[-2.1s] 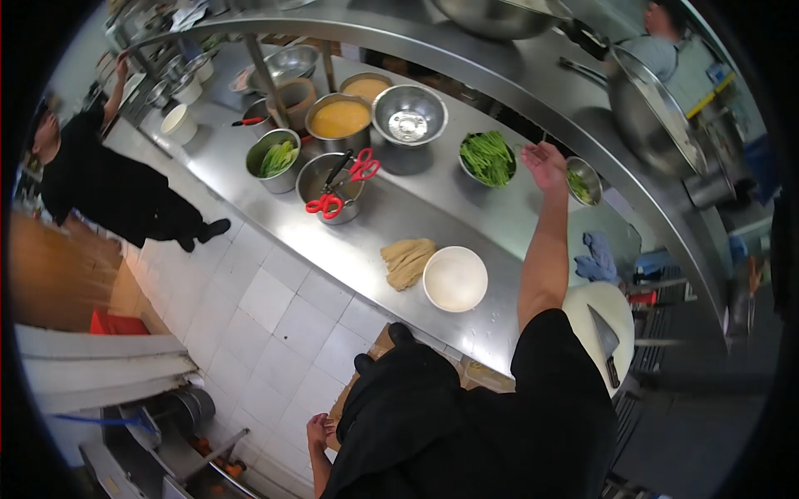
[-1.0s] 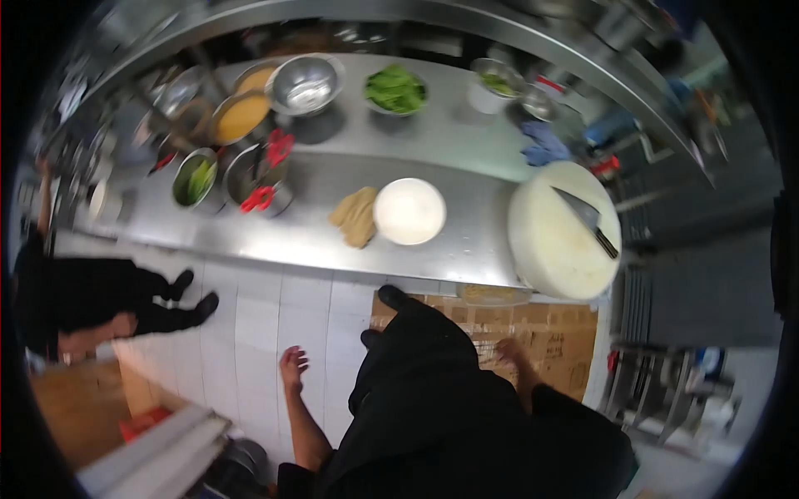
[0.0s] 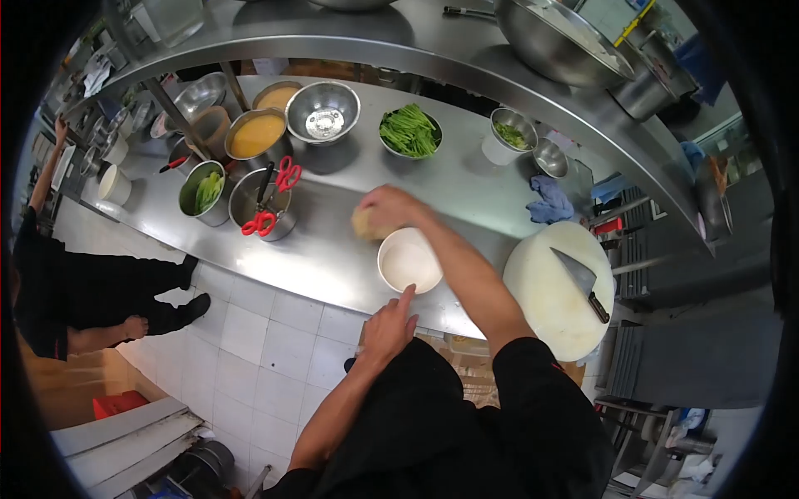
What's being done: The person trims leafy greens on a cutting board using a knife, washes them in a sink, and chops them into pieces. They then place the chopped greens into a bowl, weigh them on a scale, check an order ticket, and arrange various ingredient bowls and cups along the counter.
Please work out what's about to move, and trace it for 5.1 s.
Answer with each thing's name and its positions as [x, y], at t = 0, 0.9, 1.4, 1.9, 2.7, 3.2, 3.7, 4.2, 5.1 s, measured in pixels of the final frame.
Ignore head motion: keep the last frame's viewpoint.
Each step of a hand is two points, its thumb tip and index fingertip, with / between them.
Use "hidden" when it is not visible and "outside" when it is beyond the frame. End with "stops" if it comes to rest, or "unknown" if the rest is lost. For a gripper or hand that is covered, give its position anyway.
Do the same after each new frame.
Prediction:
tan wiping cloth: [367, 222] [480, 171] [453, 231] [457, 232] [459, 273] [427, 259] [415, 308] [466, 333] [477, 310]
white paper bowl: [409, 261] [362, 179] stops
left hand: [415, 319]/[411, 296] [360, 223]/[351, 199] [327, 323]/[324, 310] [330, 372]/[329, 361] [360, 371]/[362, 361] [417, 347]/[424, 345] [379, 344]/[395, 332] [383, 423]/[396, 412] [521, 472]/[530, 460]
right hand: [378, 223]/[364, 212] [482, 174]/[482, 162] [468, 228]/[456, 223] [464, 238]/[459, 236] [465, 289]/[456, 283] [443, 271]/[429, 259] [429, 314]/[418, 298] [471, 342]/[465, 341] [555, 411]/[551, 408]

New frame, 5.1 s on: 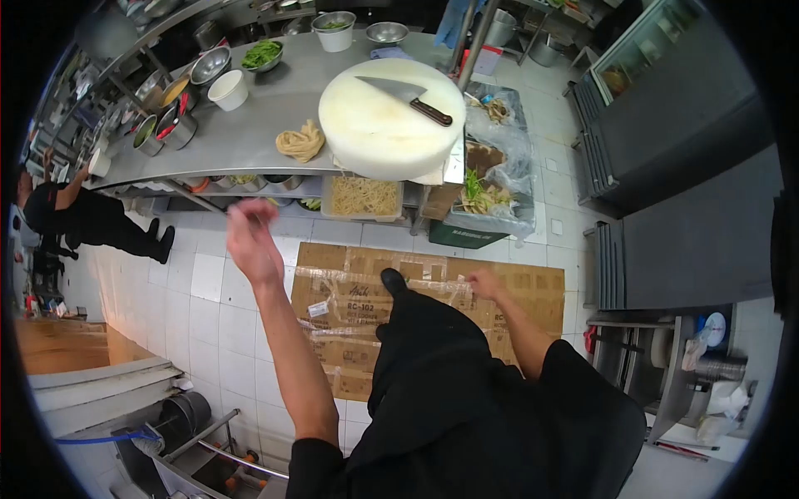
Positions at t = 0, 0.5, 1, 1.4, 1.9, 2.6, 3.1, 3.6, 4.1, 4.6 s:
left hand: [240, 219]/[263, 215] [473, 179]/[463, 148] [392, 437]/[376, 429] [465, 427]/[466, 423] [401, 475]/[398, 473] outside outside outside outside outside
right hand: [468, 282]/[465, 280] [497, 282]/[493, 282] [463, 276]/[463, 279] [395, 360]/[404, 358] [282, 368]/[280, 361] outside outside outside outside outside

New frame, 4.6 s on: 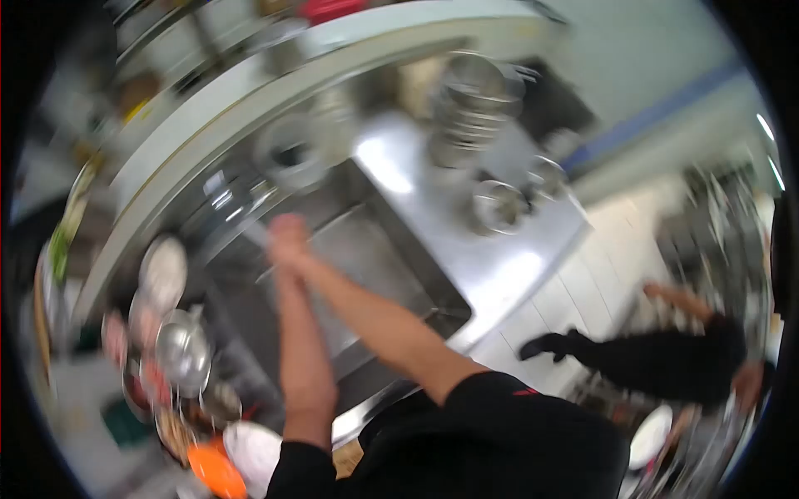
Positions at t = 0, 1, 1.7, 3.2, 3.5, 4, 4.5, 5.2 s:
left hand: [270, 233]/[279, 220] [374, 335]/[377, 337] [468, 279]/[457, 270] [581, 277]/[572, 279] [611, 255]/[604, 255] [669, 245]/[667, 245] [655, 252]/[651, 253] [642, 239]/[639, 240]
right hand: [276, 240]/[276, 236] [426, 309]/[429, 309] [543, 303]/[540, 302] [616, 312]/[616, 305] [628, 345]/[625, 345] [633, 325]/[629, 325] [672, 321]/[669, 320] [650, 316]/[646, 316]

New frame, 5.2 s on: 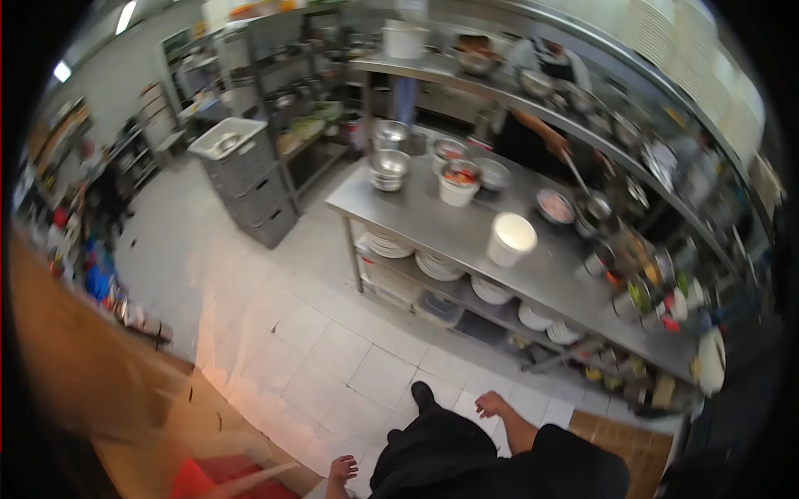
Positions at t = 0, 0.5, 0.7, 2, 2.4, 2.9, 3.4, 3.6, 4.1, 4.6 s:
steel mixing bowl: [391, 132] [391, 132] [391, 132] [389, 140] [377, 132] [423, 109] [500, 223] [511, 213] [509, 204] [509, 204]
perforated steel colander: [594, 215] [594, 215] [594, 215] [594, 215] [594, 215] [594, 215] [597, 220] [590, 213] [529, 196] [520, 190]
green beans: hidden [590, 221] [590, 221] [590, 221] [590, 221] [590, 221] [594, 216] [588, 205] [525, 191] [510, 196]
left hand: [353, 460]/[353, 456] [351, 451]/[351, 448] [352, 434]/[353, 431] [377, 130]/[375, 127] [372, 111]/[369, 110] [401, 107]/[404, 104] [476, 224]/[470, 228] [487, 219]/[484, 220] [487, 183]/[491, 188] [486, 180]/[488, 184]
right hand: [475, 405]/[474, 407] [493, 426]/[490, 430] [490, 421]/[487, 425] [580, 275]/[589, 285] [591, 288]/[595, 292] [607, 237]/[606, 241] [621, 214]/[620, 220] [619, 207]/[620, 207] [563, 197]/[564, 196] [555, 187]/[556, 187]

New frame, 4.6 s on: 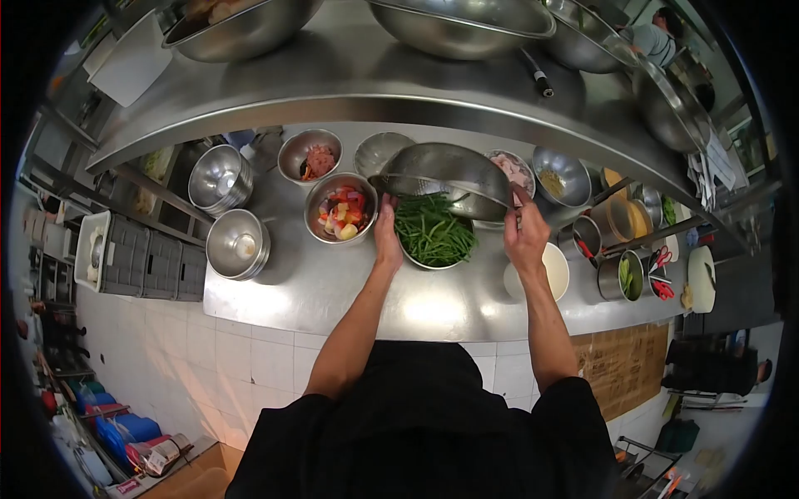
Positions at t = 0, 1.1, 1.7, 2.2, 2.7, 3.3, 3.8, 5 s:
steel mixing bowl: [434, 235] [434, 235] [438, 239] [452, 243] [449, 234] [606, 305] [677, 303] [694, 257]
perforated steel colander: [447, 182] [566, 169] stops
green beans: [433, 230] [433, 230] [440, 239] [453, 244] [450, 235] [607, 306] [676, 303] [693, 256]
steel bowl of minced meat and carrots: [310, 156] [310, 156] [308, 155] [282, 162] [318, 291] [471, 355] [611, 365] [688, 283]
left hand: [385, 204]/[391, 192] [271, 175]/[265, 175] [288, 171]/[290, 165] [262, 176]/[262, 170] [287, 310]/[289, 299] [431, 360]/[428, 339] [589, 364]/[587, 349] [691, 276]/[686, 273]
right hand: [514, 207]/[516, 207] [535, 233]/[524, 231] [457, 264]/[451, 263] [475, 266]/[467, 266] [483, 254]/[476, 255] [631, 328]/[625, 328] [677, 321]/[674, 318] [680, 317]/[687, 310]

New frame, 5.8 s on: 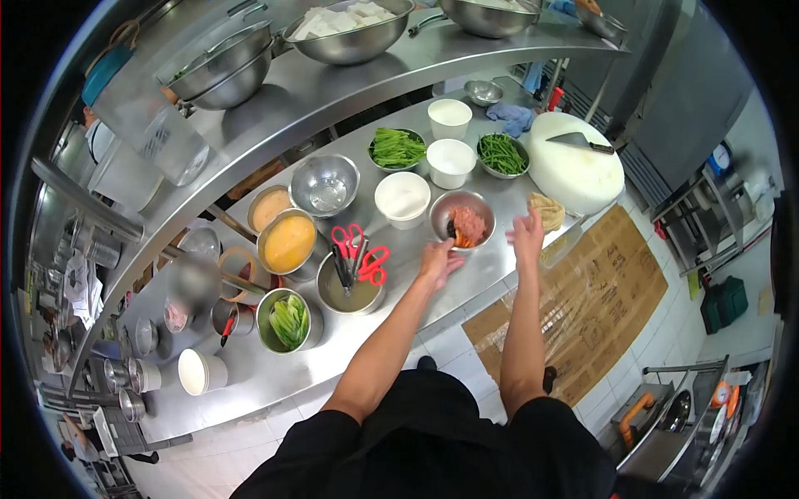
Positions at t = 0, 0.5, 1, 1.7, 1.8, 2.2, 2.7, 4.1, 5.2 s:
steel bowl of minced meat and carrots: [462, 221] [476, 180] [476, 180] hidden hidden hidden hidden hidden hidden
left hand: [454, 243]/[449, 243] [381, 398]/[386, 382] [351, 439]/[351, 428] outside/[343, 498] outside/[347, 496] outside/[319, 497] outside [208, 486]/[210, 485] outside
right hand: [515, 219]/[528, 206] [417, 300]/[413, 293] [272, 427]/[265, 433] [226, 488]/[226, 487] [221, 489]/[221, 489] [187, 489]/[189, 492] unknown

